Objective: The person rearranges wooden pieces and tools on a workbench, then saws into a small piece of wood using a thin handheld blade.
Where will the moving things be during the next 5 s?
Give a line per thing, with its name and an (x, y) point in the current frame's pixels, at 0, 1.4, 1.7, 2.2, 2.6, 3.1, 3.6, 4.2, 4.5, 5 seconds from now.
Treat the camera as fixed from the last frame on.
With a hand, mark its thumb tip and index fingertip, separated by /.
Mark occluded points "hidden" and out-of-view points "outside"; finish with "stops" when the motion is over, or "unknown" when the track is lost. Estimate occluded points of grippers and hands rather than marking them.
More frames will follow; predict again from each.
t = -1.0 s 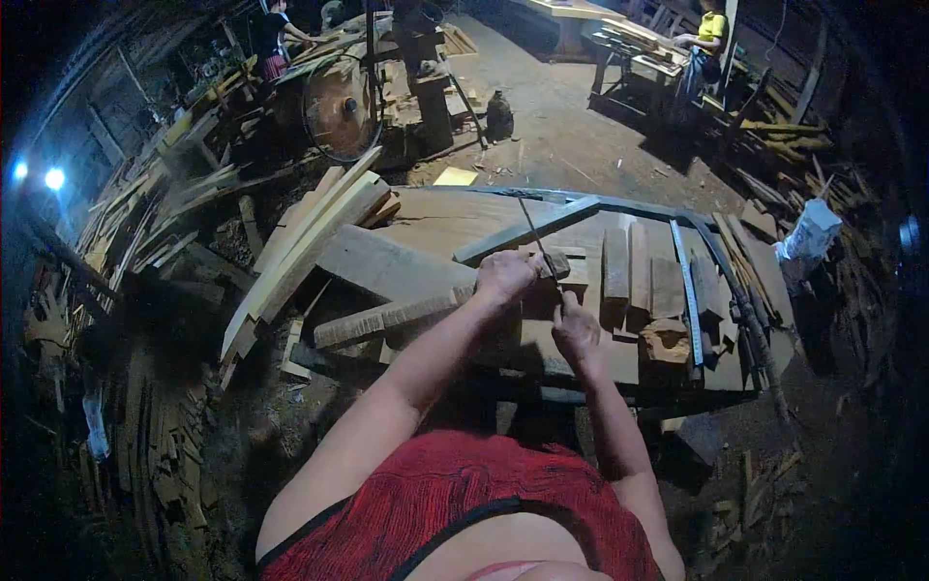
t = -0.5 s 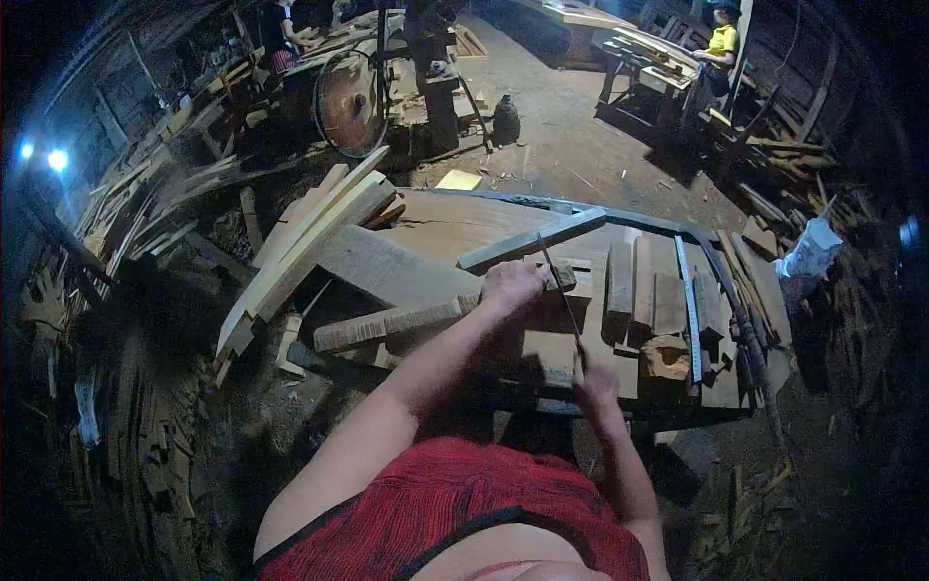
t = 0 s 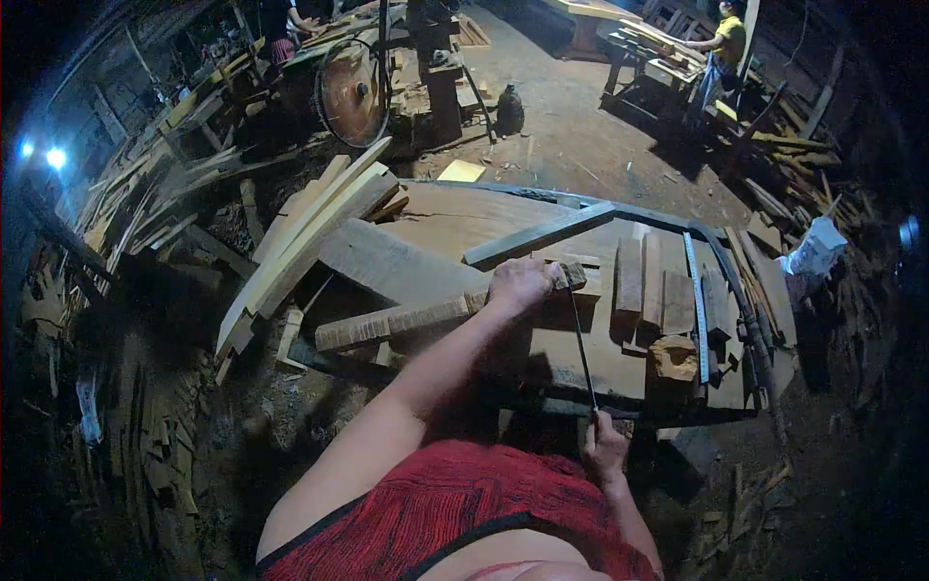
thin hand saw: (582, 349) (571, 275) (579, 327) (565, 282) (563, 266) (580, 332) (579, 334) (577, 317) (573, 295) (581, 338)
right hand: (594, 421)/(594, 411) (583, 336)/(589, 339) (592, 394)/(595, 380) (580, 361)/(582, 350) (575, 341)/(576, 326) (589, 399)/(591, 389) (587, 399)/(590, 390) (585, 382)/(588, 377) (586, 366)/(589, 358) (590, 409)/(595, 394)

